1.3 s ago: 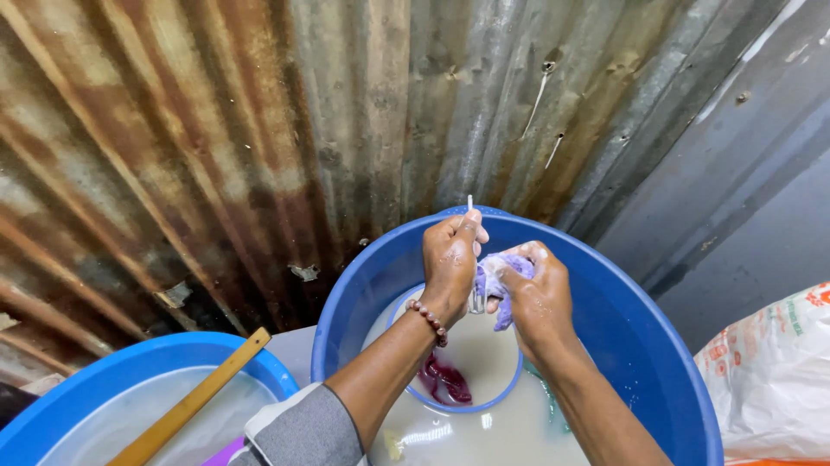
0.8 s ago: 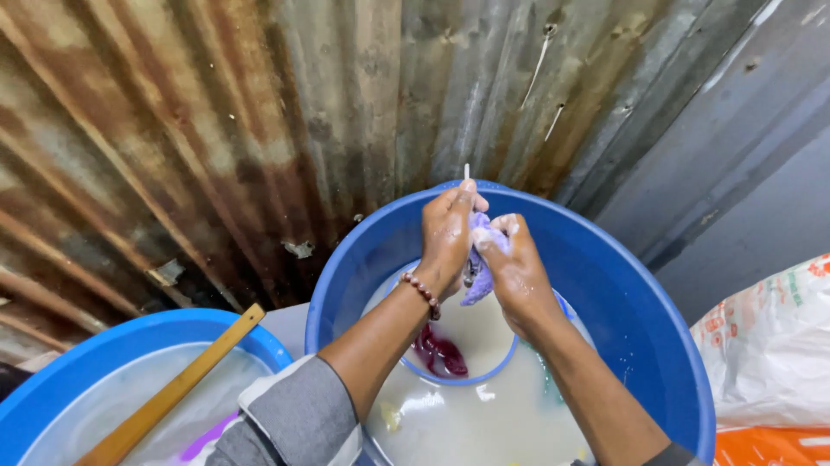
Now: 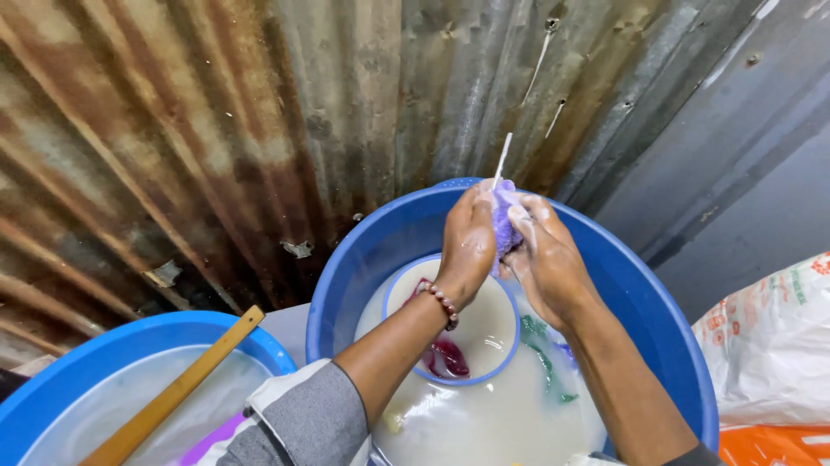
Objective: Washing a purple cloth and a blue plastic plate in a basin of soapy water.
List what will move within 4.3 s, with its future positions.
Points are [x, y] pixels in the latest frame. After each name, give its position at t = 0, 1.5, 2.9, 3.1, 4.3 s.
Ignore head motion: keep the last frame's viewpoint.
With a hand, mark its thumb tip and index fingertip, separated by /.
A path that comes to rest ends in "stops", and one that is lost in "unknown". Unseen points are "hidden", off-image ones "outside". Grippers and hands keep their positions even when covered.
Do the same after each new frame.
purple cloth: [504, 217] [481, 226] hidden hidden hidden
metal knife: [501, 168] hidden hidden hidden [266, 299]
left hand: [487, 200]/[502, 183] [474, 243]/[470, 232] [458, 239]/[454, 235] [457, 243]/[453, 240] [503, 257]/[500, 225]
right hand: [513, 209]/[502, 204] [456, 320]/[465, 325] [460, 284]/[468, 285] [446, 313]/[460, 306] [299, 300]/[292, 278]

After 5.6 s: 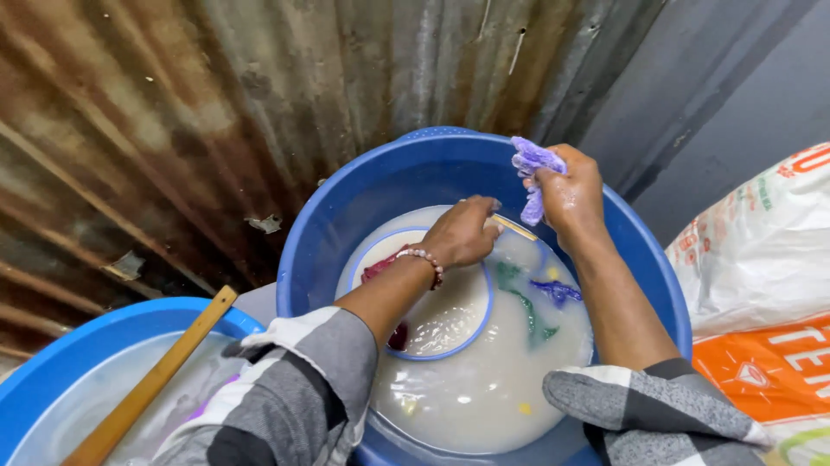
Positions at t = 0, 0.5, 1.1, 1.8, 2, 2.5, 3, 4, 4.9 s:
purple cloth: [534, 168] [528, 172] [574, 134] [551, 162] [537, 171] [531, 179] [546, 149] [477, 156] [521, 152]
small blue plastic strainer: hidden hidden [540, 242] [468, 182] [464, 173] [491, 149] [484, 157] [473, 131] [496, 176]
green scouring rag: [521, 300] [521, 300] [545, 236] [474, 220] [473, 222] [465, 247] stops
left hand: [497, 227]/[498, 208] [519, 283]/[501, 284] [547, 254]/[551, 229] [446, 201]/[455, 192] [447, 205]/[457, 190] [471, 198]/[477, 177] [472, 181]/[458, 150] [454, 166]/[453, 100] [494, 194]/[499, 148]
right hand: [541, 175]/[531, 161] [533, 179]/[525, 170] [577, 144]/[585, 136] [551, 147]/[557, 149] [537, 162]/[549, 154] [519, 146]/[535, 147] [562, 139]/[559, 133] [494, 181]/[467, 160] [517, 154]/[523, 142]

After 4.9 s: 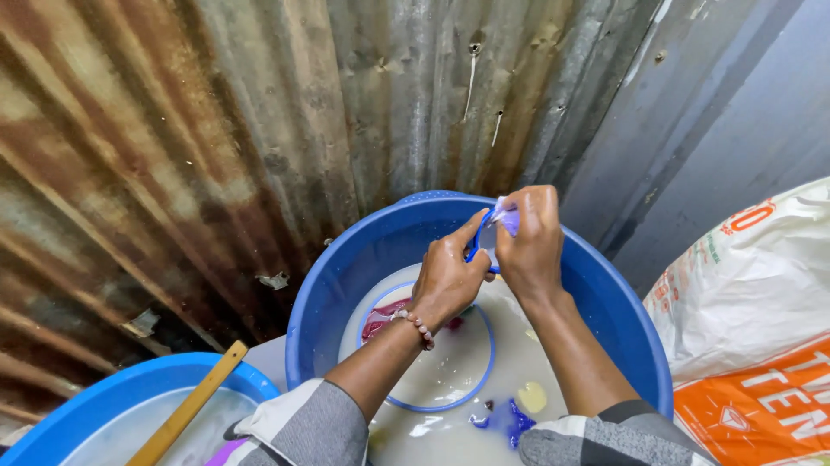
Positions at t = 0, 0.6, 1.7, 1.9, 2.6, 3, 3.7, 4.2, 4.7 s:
purple cloth: [507, 217] [514, 257] [478, 219] [462, 239] [496, 222] [499, 231] [500, 224] [501, 200] [493, 222]
small blue plastic strainer: [485, 239] [496, 236] [478, 206] [468, 202] [490, 213] [493, 214] [500, 208] [488, 206] [492, 212]
left hand: [484, 255]/[487, 215] [480, 256]/[486, 211] [452, 236]/[452, 193] [443, 236]/[443, 190] [485, 249]/[486, 193] [484, 251]/[485, 190] [481, 248]/[487, 189] [470, 247]/[474, 189] [479, 251]/[483, 196]
right hand: [504, 219]/[507, 210] [510, 236]/[522, 236] [484, 245]/[466, 233] [465, 244]/[443, 219] [497, 227]/[493, 215] [492, 223]/[507, 200] [484, 231]/[494, 209] [484, 241]/[480, 203] [499, 239]/[493, 201]

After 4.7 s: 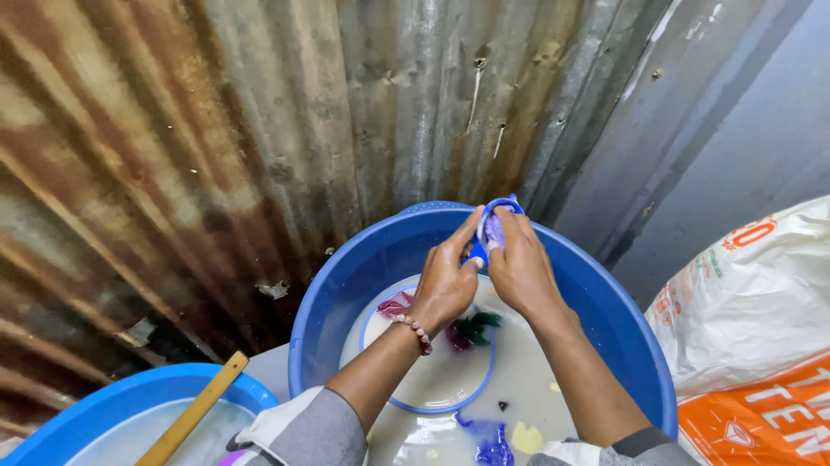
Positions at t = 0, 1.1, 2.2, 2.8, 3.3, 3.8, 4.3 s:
purple cloth: [494, 230] [477, 253] [457, 272] [480, 242] [487, 254] [499, 235] [446, 295]
small blue plastic strainer: [494, 220] [471, 198] [442, 193] [436, 189] [480, 210] [476, 210] [430, 184]
left hand: [481, 259]/[485, 205] [463, 221]/[474, 224] [439, 224]/[438, 236] [430, 218]/[437, 231] [466, 237]/[477, 247] [469, 234]/[473, 250] [422, 213]/[430, 214]
right hand: [500, 247]/[494, 209] [467, 260]/[465, 238] [448, 269]/[461, 259] [473, 241]/[483, 223] [489, 221]/[508, 221] [496, 219]/[511, 214] [437, 292]/[440, 276]

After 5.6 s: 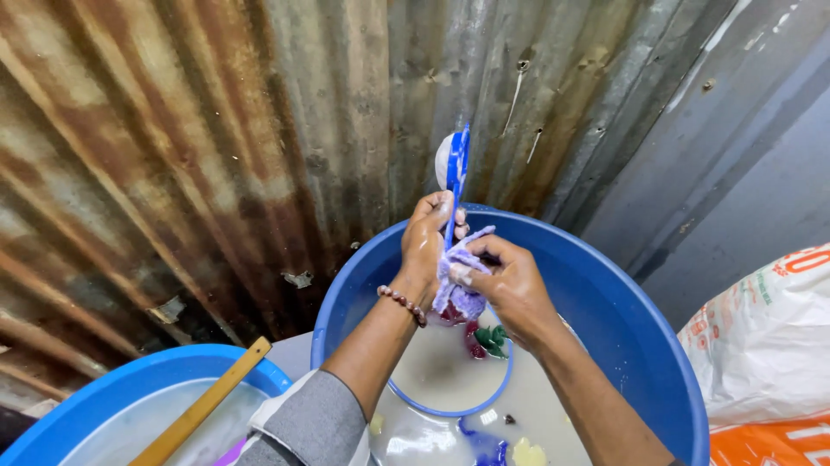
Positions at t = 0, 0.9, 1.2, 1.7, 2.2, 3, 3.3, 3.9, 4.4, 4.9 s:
purple cloth: [460, 278] [530, 246] [600, 232] [601, 240] [560, 242] [542, 211] [521, 229] [570, 229] [512, 237] [504, 246]
small blue plastic strainer: [454, 168] [526, 195] [548, 217] [553, 226] [520, 210] [521, 233] [505, 228] [522, 243] [493, 252] [493, 219]
left hand: [449, 198]/[451, 200] [500, 232]/[513, 226] [518, 250]/[527, 245] [522, 257]/[530, 251] [502, 231]/[509, 219] [508, 240]/[518, 219] [498, 238]/[516, 220] [501, 241]/[512, 242] [490, 238]/[505, 237] [476, 219]/[482, 217]
right hand: [450, 271]/[459, 255] [530, 230]/[544, 222] [605, 216]/[611, 213] [605, 220]/[603, 215] [565, 225]/[572, 219] [551, 238]/[539, 211] [520, 247]/[512, 236] [577, 234]/[562, 210] [511, 252]/[499, 229] [497, 257]/[499, 236]

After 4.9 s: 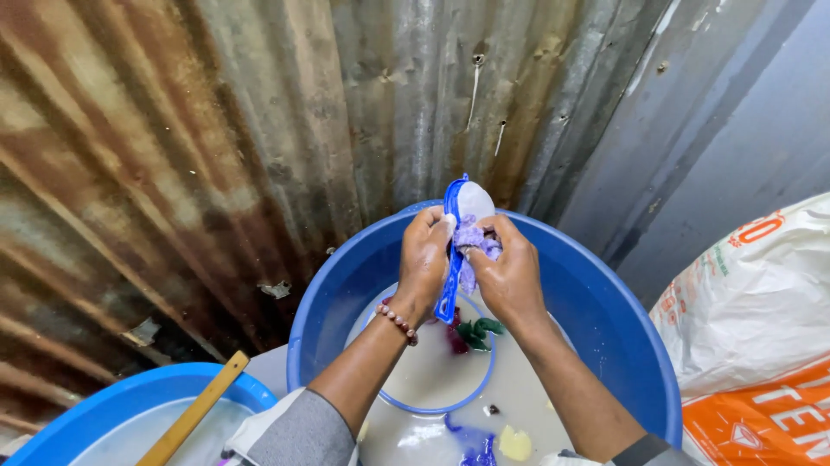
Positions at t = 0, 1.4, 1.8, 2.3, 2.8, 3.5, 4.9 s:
purple cloth: [475, 243] [506, 295] [502, 301] [514, 282] [511, 277] [503, 278] [534, 257]
small blue plastic strainer: [464, 217] [446, 209] [448, 204] [446, 206] [471, 202] [474, 204] [494, 228]
left hand: [447, 219]/[453, 216] [419, 202]/[436, 195] [416, 200]/[445, 200] [418, 205]/[429, 204] [461, 227]/[456, 208] [469, 230]/[464, 215] [467, 259]/[481, 183]
right hand: [468, 255]/[469, 234] [479, 263]/[458, 227] [465, 284]/[447, 234] [490, 256]/[486, 252] [495, 229]/[490, 237] [494, 234]/[491, 242] [537, 213]/[530, 207]

